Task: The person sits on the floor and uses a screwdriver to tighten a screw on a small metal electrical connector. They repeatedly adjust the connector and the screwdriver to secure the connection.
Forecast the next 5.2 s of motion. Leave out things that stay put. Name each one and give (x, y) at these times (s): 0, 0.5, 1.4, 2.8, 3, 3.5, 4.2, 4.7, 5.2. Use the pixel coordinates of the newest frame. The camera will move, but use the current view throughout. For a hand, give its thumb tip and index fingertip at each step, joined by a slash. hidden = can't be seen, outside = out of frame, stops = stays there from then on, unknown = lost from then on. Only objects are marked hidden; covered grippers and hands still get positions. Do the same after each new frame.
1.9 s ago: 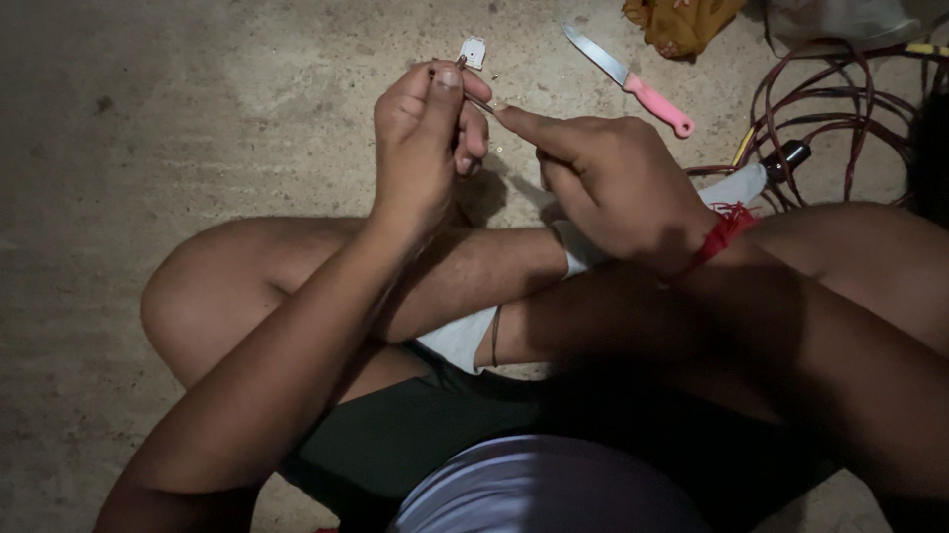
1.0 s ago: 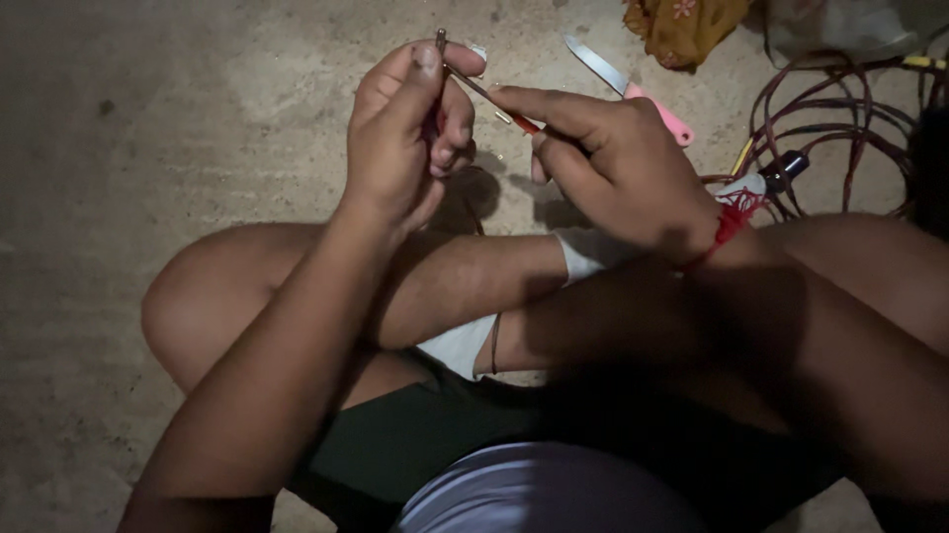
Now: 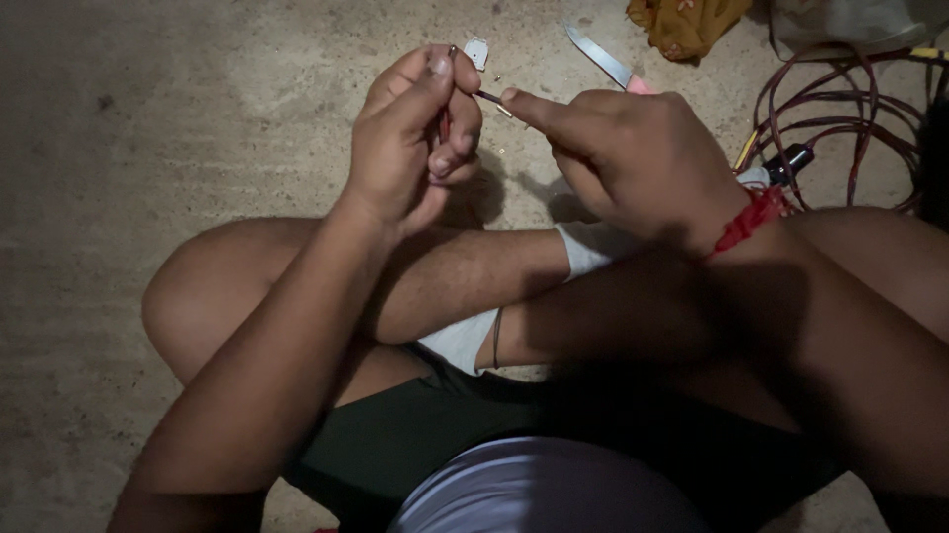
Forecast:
screwdriver with orange and black handle: (494, 99) (493, 110) (499, 102) (531, 136) (540, 141) (545, 150) (576, 125) (549, 112) (549, 105)
metal plug pin: (451, 58) (453, 61) (452, 55) (461, 66) (460, 64) (456, 59) (478, 69) (482, 90) (489, 85)
red electrical wire: (443, 126) (443, 124) (443, 121) hidden hidden hidden (468, 141) (503, 156) (492, 159)
left hand: (436, 57)/(464, 82) (441, 63)/(465, 88) (430, 53)/(478, 60) (445, 67)/(474, 98) (443, 68)/(473, 99) (441, 63)/(469, 88) (473, 71)/(487, 51) (491, 98)/(489, 85) (491, 92)/(500, 86)
right hand: (559, 146)/(512, 101) (555, 158)/(507, 106) (566, 145)/(514, 92) (566, 158)/(513, 110) (563, 159)/(515, 118) (560, 158)/(508, 119) (587, 126)/(549, 107) (573, 122)/(562, 128) (578, 114)/(562, 98)

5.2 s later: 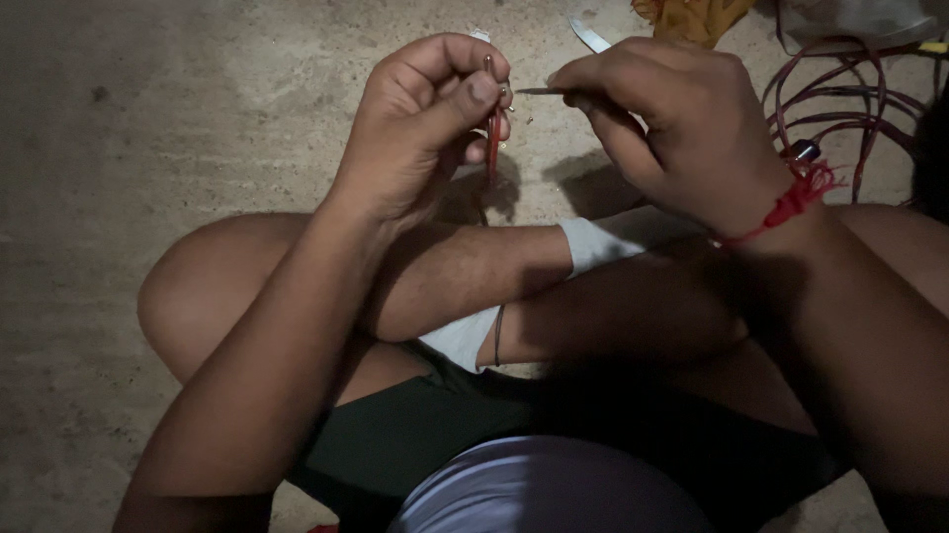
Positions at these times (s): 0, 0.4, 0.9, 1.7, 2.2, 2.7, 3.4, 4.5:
screwdriver with orange and black handle: (552, 92) (548, 94) (545, 88) (537, 87) (527, 97) (528, 111) (529, 109) (540, 124)
metal plug pin: (489, 70) (503, 75) (511, 68) (509, 59) (499, 69) (505, 82) (504, 80) (512, 89)
red electrical wire: (492, 148) (483, 150) (490, 149) (473, 196) hidden hidden hidden hidden
left hand: (492, 77)/(501, 71) (499, 83)/(523, 49) (503, 85)/(521, 74) (501, 72)/(527, 80) (497, 77)/(521, 82) (504, 94)/(526, 101) (504, 91)/(528, 97) (511, 99)/(538, 107)
right hand: (583, 101)/(565, 84) (574, 109)/(548, 79) (564, 104)/(551, 76) (561, 109)/(542, 75) (565, 133)/(537, 74) (550, 139)/(536, 122) (567, 152)/(541, 102) (549, 137)/(546, 162)

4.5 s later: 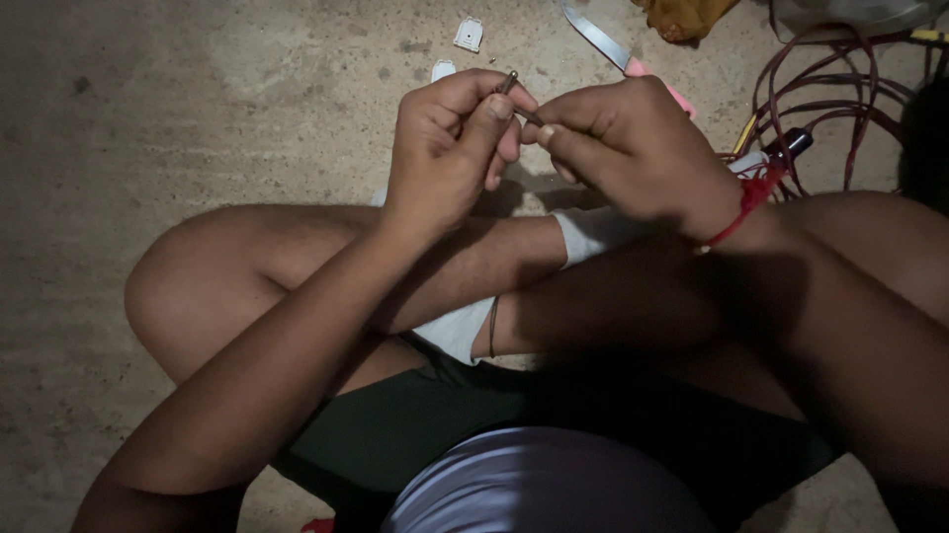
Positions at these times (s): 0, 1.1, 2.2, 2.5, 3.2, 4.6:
screwdriver with orange and black handle: (535, 120) (616, 123) (610, 127) (608, 126) (630, 106) (490, 87)
metal plug pin: (507, 84) (543, 83) (539, 103) (539, 104) (507, 38) outside
red electrical wire: hidden (526, 99) (517, 112) (522, 112) (455, 128) (451, 182)
left hand: (507, 94)/(533, 103) (522, 104)/(539, 38) (514, 70)/(514, 79) (516, 80)/(522, 82) (486, 49)/(482, 36) (484, 2)/outside
right hand: (545, 133)/(541, 158) (572, 69)/(558, 83) (559, 95)/(554, 101) (554, 97)/(549, 99) (582, 46)/(578, 48) (521, 68)/(530, 63)

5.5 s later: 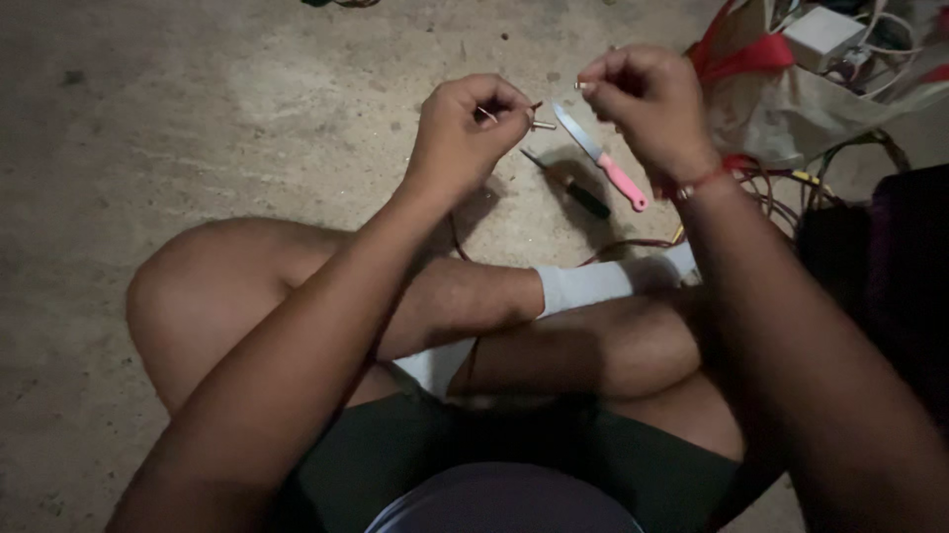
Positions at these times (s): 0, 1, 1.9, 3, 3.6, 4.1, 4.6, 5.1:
metal plug pin: (543, 126) (562, 143) (555, 146) (544, 142) (556, 139) (555, 132) (551, 136) (555, 128)
metal plug pin: (581, 86) (574, 124) (564, 124) (551, 135) (560, 120) (564, 122) (563, 128) (559, 120)
red electrical wire: (455, 237) (475, 243) (473, 242) (460, 232) stops
left hand: (524, 116)/(524, 115) (554, 129)/(548, 122) (549, 124)/(539, 123) (538, 127)/(542, 128) (538, 126)/(538, 125) (538, 129)/(540, 131) (535, 135)/(539, 136) (540, 130)/(542, 127)
right hand: (591, 93)/(589, 87) (589, 122)/(585, 112) (578, 125)/(579, 116) (562, 131)/(558, 126) (577, 127)/(569, 113) (567, 131)/(589, 108) (567, 134)/(582, 106) (568, 125)/(577, 91)

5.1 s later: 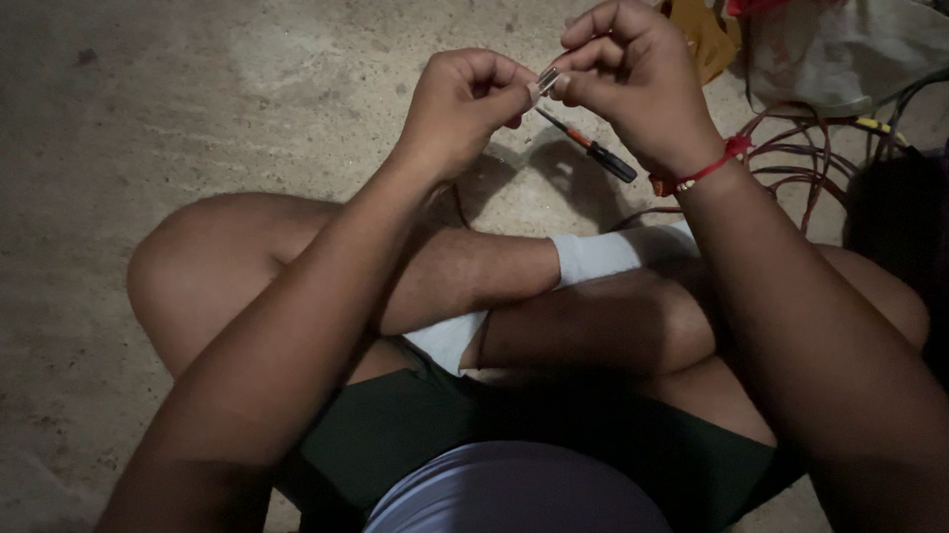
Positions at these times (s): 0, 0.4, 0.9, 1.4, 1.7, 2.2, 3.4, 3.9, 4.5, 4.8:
right hand: (562, 81)/(569, 42) (565, 74)/(572, 42) (565, 80)/(561, 65) (561, 83)/(560, 65) (560, 87)/(561, 67) (562, 86)/(561, 68) (561, 74)/(552, 70) stops

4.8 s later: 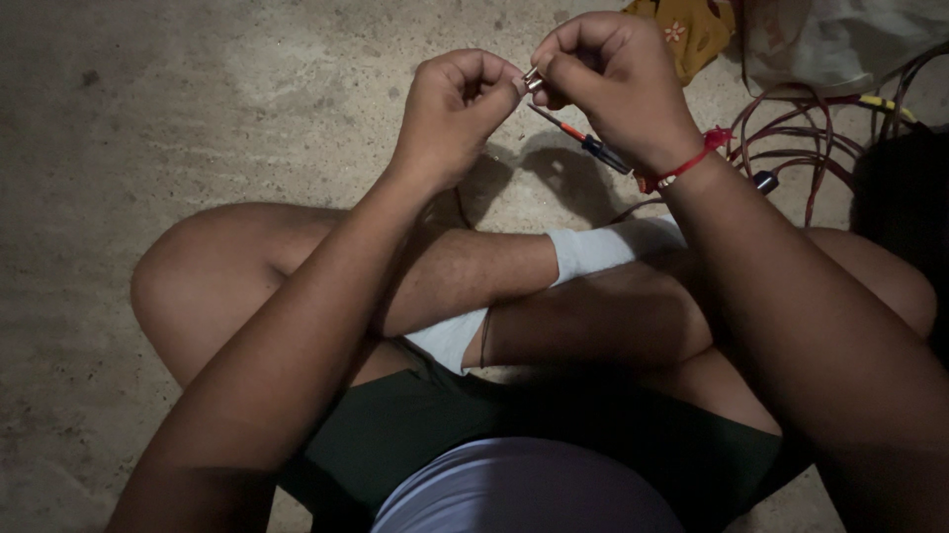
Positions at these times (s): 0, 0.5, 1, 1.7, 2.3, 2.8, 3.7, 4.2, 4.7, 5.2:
metal plug pin: (534, 84) (535, 84) (532, 81) (530, 84) (550, 76) (545, 72) (535, 83) (535, 84) (530, 80) (506, 39)
metal plug pin: (531, 73) (532, 71) (530, 68) (529, 68) (544, 71) (540, 64) (534, 67) (533, 70) (519, 60) (485, 28)
red electrical wire: (461, 209) (462, 209) (460, 209) (456, 207) (454, 204) (455, 215) (454, 206) (451, 205) (495, 121) (479, 95)
left hand: (517, 79)/(524, 86) (513, 80)/(513, 93) (509, 79)/(515, 90) (510, 80)/(513, 89) (515, 97)/(530, 92) (528, 87)/(519, 78) (519, 79)/(518, 79) (523, 81)/(522, 87) (516, 76)/(523, 82) (481, 46)/(486, 56)
right hand: (545, 58)/(539, 63) (549, 58)/(541, 61) (552, 64)/(537, 59) (547, 70)/(532, 52) (569, 64)/(554, 55) (566, 62)/(552, 51) (553, 76)/(537, 54) (548, 78)/(534, 55) (541, 73)/(529, 56) (522, 60)/(516, 49)

